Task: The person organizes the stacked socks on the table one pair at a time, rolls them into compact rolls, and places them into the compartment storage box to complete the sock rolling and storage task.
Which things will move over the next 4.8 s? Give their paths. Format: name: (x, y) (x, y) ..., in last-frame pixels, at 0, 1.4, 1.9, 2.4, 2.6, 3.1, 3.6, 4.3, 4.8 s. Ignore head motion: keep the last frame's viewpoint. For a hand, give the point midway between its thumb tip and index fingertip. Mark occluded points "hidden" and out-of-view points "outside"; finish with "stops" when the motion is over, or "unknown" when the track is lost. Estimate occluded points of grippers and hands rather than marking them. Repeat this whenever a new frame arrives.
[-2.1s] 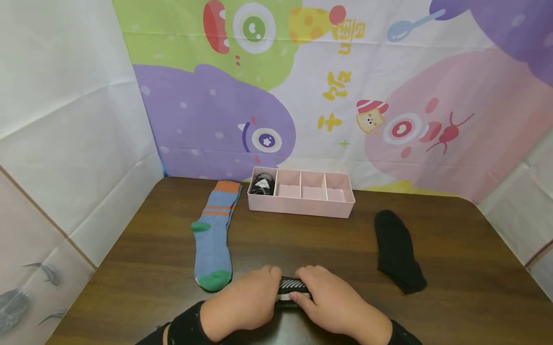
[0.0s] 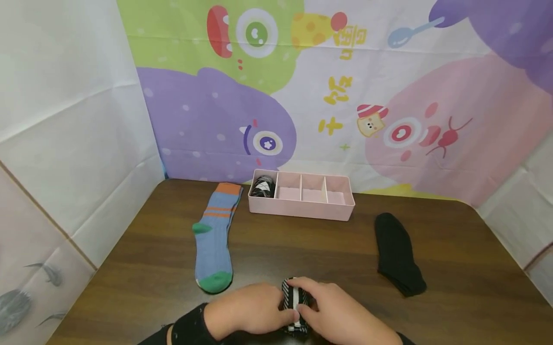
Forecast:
left hand: (285, 311) (292, 323) (292, 322) (292, 320) (292, 321) (287, 321) (266, 255) (253, 179) (257, 179)

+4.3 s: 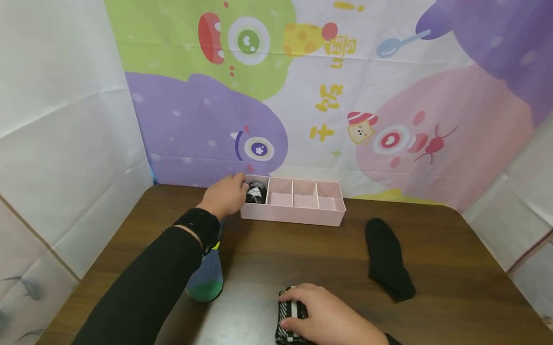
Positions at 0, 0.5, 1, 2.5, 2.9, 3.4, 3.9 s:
black-and-white striped sock roll: (291, 314) (292, 314) (292, 314) (294, 274) (291, 200) (278, 183) (272, 184)
right hand: (276, 308) (275, 308) (277, 307) (282, 263) (281, 192) (273, 176) (269, 186)

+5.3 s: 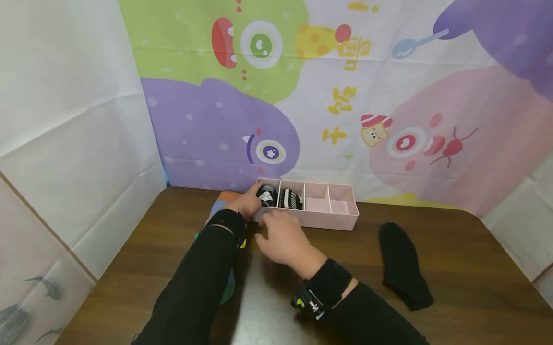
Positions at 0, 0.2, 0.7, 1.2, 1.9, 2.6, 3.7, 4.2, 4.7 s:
blue socks with orange stripes: (218, 208) (218, 208) (218, 246) (217, 248) (224, 270) (239, 287) (259, 291) (268, 293) (274, 294)
left hand: (257, 191) (257, 188) (237, 200) (224, 222) (229, 236) (239, 250) (253, 259) (267, 265) (271, 269)
right hand: (258, 227) (244, 252) (228, 289) (227, 295) (236, 321) (251, 342) outside outside outside

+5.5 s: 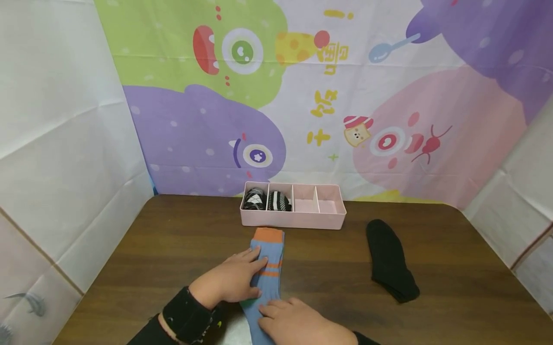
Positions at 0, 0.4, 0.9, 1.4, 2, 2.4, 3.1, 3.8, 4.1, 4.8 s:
blue socks with orange stripes: (266, 295) (267, 296) (276, 296) (276, 295) (278, 292) stops
right hand: (256, 330) (259, 329) (265, 333) (268, 332) (270, 328) stops

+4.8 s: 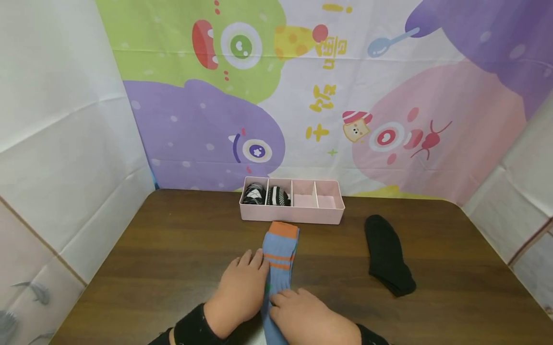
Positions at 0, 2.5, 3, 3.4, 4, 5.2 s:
left hand: (265, 268) (273, 336) (272, 331) (275, 341) (276, 331) (275, 331)
right hand: (269, 319) (285, 336) outside (287, 344) (284, 338) (281, 329)

